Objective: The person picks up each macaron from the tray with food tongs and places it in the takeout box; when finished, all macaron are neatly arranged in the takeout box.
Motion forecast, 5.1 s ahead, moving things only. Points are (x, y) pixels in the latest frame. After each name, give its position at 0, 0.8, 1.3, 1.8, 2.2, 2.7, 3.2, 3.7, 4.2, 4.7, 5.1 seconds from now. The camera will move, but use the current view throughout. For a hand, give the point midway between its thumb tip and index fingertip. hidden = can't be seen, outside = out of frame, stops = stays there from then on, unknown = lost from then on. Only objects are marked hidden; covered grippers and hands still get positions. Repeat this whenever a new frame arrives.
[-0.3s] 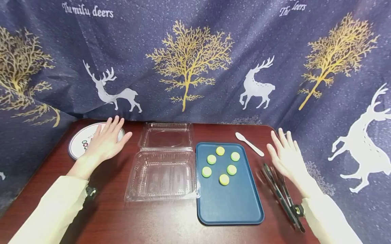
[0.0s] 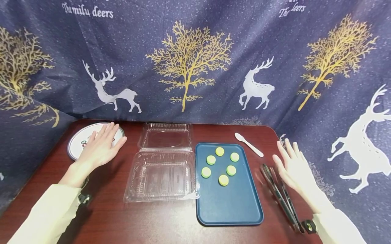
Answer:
metal food tongs: (282, 195) (282, 195) (282, 195) (282, 192) (281, 191) (281, 188) (279, 180) (272, 176) (262, 171) (257, 170) (256, 170)
left hand: (120, 131) (128, 152) (132, 157) (134, 159) stops
right hand: (277, 149) (291, 176) (286, 193) (282, 195) (283, 195) (285, 193) (283, 186) (272, 180) (263, 174) (257, 174) (254, 173)

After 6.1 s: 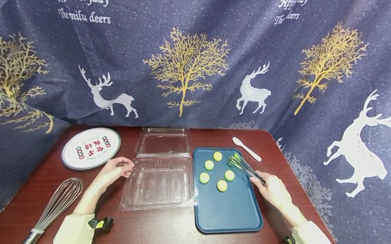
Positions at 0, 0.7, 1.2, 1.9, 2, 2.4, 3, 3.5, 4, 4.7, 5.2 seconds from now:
metal food tongs: (253, 173) (239, 163) (217, 160) (187, 165) (184, 167) (174, 172) (169, 175) (169, 175) (169, 175) (181, 167) (213, 155)
green macaron: (232, 161) (217, 151) (194, 149) (163, 159) (160, 161) (150, 168) (146, 173) stops
right hand: (253, 174) (239, 166) (216, 163) (186, 168) (182, 169) (173, 173) (168, 177) (168, 178) (167, 178) (181, 170) (212, 160)

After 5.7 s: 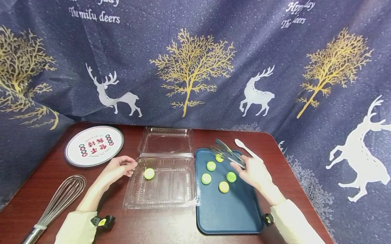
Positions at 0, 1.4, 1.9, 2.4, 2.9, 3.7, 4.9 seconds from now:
metal food tongs: (235, 159) (239, 166) (240, 166) (239, 163) (230, 159) (205, 163) (185, 173)
yellow macaron: (219, 158) (220, 157) (221, 156) (220, 153) (209, 149) (181, 156) (164, 172)
right hand: (234, 164) (239, 172) (239, 170) (239, 165) (229, 164) (207, 171) (187, 179)

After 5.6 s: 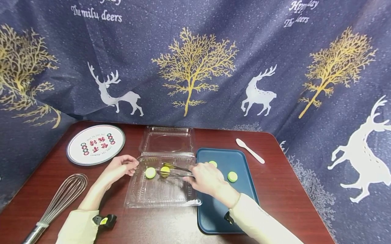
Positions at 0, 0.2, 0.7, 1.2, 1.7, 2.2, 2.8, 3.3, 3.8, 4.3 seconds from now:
metal food tongs: (185, 173) (185, 173) (185, 173) (187, 173) (200, 165) (231, 167) (253, 185) (256, 189) stops
right hand: (187, 178) (188, 178) (188, 179) (188, 176) (203, 171) (233, 174) (253, 190) (256, 195) stops

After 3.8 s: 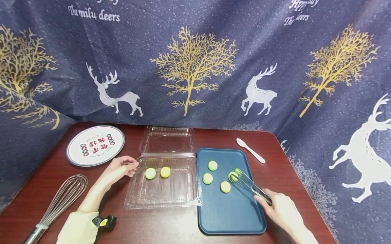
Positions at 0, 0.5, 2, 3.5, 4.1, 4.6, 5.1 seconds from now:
metal food tongs: (257, 190) (257, 190) (232, 171) (198, 173) stops
green macaron: (233, 176) (233, 176) (206, 161) (179, 171) stops
right hand: (256, 197) (256, 196) (233, 177) (202, 178) stops

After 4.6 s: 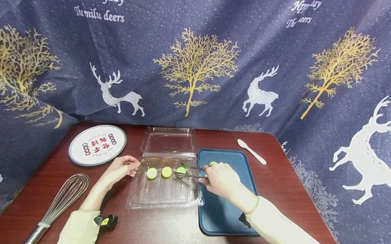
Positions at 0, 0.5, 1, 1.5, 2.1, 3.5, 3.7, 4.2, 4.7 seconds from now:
metal food tongs: (199, 174) (199, 174) (204, 171) (225, 171) (247, 189) (250, 199) (250, 199) (249, 197) (243, 187)
yellow macaron: (226, 187) (226, 187) (226, 187) (226, 187) (226, 187) (226, 187) (227, 187) (226, 184) (217, 175)
right hand: (203, 178) (204, 178) (206, 174) (228, 175) (249, 196) (253, 208) (253, 208) (252, 204) (245, 194)

